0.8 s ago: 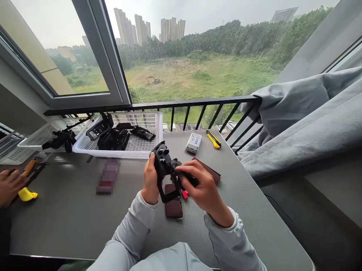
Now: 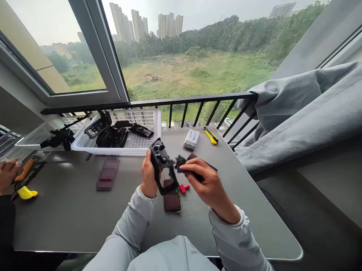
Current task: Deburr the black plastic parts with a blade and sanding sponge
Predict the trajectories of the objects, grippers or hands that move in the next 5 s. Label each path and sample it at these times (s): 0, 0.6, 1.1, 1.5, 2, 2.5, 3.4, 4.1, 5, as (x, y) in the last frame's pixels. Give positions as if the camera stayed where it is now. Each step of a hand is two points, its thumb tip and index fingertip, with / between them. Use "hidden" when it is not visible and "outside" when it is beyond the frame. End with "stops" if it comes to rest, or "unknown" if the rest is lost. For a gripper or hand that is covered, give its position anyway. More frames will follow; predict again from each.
black plastic frame part: (163, 166) (161, 168) (159, 174) (157, 181) (154, 180) (155, 181) (155, 181) (159, 187) (158, 190)
black dusting brush: (185, 166) (179, 186) (183, 193) (180, 167) (179, 162) stops
small brown sanding sponge: (172, 199) (172, 199) (172, 199) (172, 199) (170, 195) (178, 186) (193, 168) stops
left hand: (150, 148)/(157, 155) (147, 154)/(154, 154) (146, 158)/(153, 161) (155, 165)/(159, 164) (151, 166)/(154, 166) (152, 167)/(156, 165) (152, 166)/(157, 168) (161, 174)/(163, 175) (161, 170)/(165, 170)
right hand: (183, 174)/(174, 174) (178, 196)/(169, 196) (187, 194)/(182, 194) (186, 171)/(184, 165) (169, 189)/(168, 177) (182, 168)/(180, 160) (175, 177)/(172, 167) (179, 174)/(176, 168) (179, 180)/(175, 170)

